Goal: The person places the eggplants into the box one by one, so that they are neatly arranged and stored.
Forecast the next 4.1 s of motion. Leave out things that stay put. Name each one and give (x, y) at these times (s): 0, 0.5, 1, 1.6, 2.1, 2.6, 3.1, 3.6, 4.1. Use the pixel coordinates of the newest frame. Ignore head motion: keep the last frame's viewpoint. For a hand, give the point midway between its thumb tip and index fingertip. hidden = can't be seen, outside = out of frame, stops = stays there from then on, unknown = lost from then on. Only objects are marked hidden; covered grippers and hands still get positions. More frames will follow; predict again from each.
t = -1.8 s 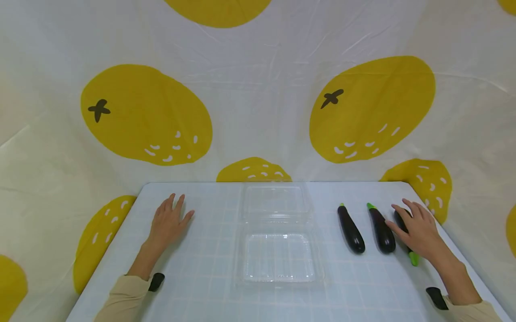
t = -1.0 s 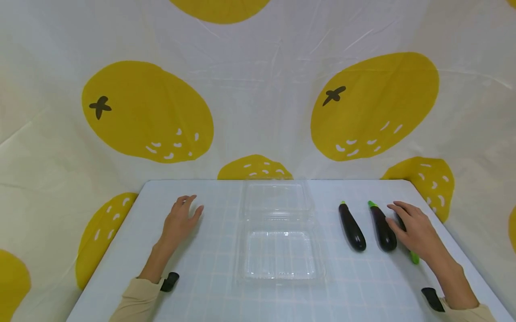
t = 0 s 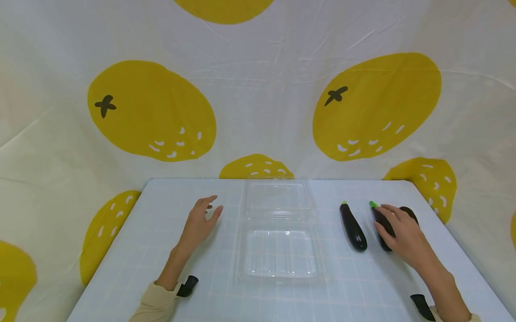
left hand: (217, 205) (226, 207) (230, 210) (238, 214) (240, 215) (242, 217) (243, 221) stops
right hand: (378, 219) (370, 221) (362, 222) (354, 224) (349, 226) (347, 228) (347, 229) (350, 230) (351, 227)

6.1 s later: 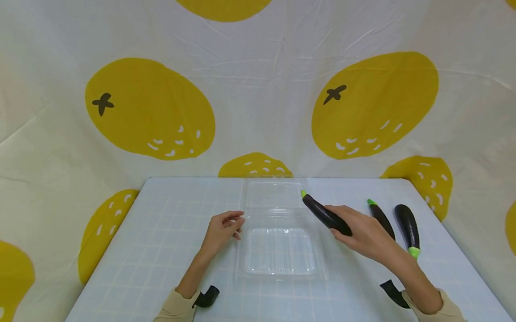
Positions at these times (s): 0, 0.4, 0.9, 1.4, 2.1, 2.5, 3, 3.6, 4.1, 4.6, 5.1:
dark purple eggplant with green stem: (327, 216) (317, 219) (304, 227) (291, 239) (280, 255) (280, 259) (279, 262) (280, 265) stops
right hand: (330, 221) (321, 225) (307, 233) (294, 245) (285, 260) (286, 264) (286, 267) (285, 269) (287, 264) (296, 254) (307, 243)

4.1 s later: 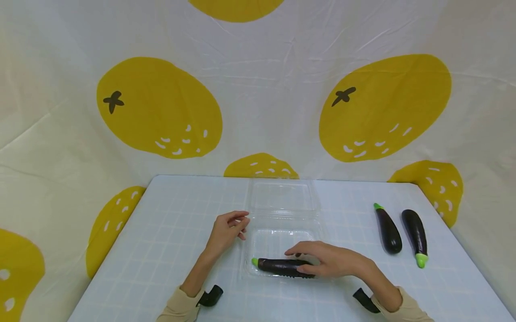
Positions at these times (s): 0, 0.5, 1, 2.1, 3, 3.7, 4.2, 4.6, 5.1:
right hand: (292, 266) (301, 256) (312, 245) (344, 230) (370, 225) (382, 227) (385, 228) (388, 228) (391, 229)

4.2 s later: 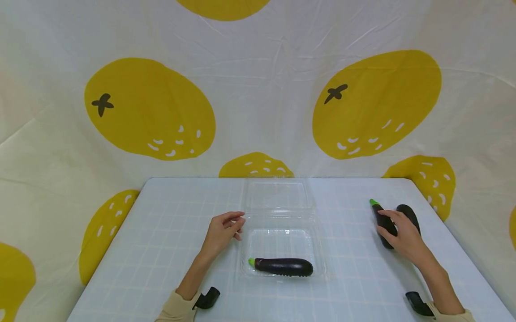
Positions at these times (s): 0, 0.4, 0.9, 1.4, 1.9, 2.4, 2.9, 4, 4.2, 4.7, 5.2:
dark purple eggplant with green stem: (385, 224) (384, 224) (383, 224) (380, 223) (371, 221) (357, 218) (346, 217) (310, 223) (302, 226) (287, 236) (282, 245)
right hand: (381, 224) (384, 224) (386, 225) (383, 225) (375, 223) (360, 220) (349, 220) (314, 229) (306, 233) (292, 242) (286, 250)

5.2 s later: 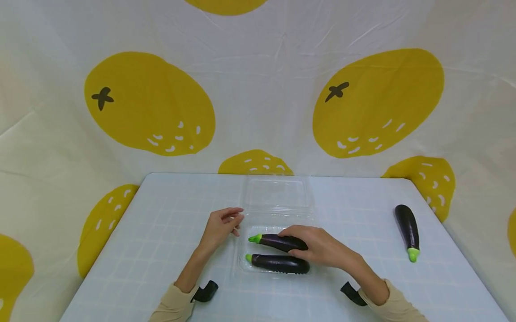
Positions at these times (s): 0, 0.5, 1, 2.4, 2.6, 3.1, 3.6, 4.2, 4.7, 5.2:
right hand: (283, 247) (282, 249) (281, 250) (322, 231) (328, 229) (340, 227) (360, 224) (387, 228) (400, 232) (403, 234)

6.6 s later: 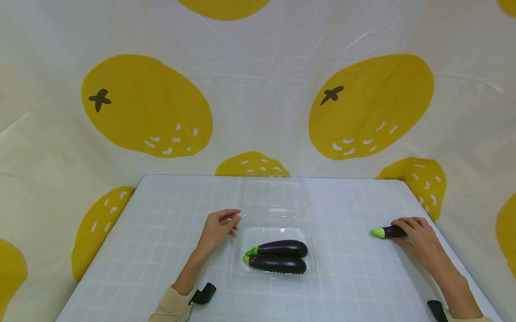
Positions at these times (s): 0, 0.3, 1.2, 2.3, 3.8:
dark purple eggplant with light green cap: (396, 232) (395, 230) (391, 226) (373, 221) (320, 215)
right hand: (397, 235) (394, 233) (389, 228) (369, 225) (318, 219)

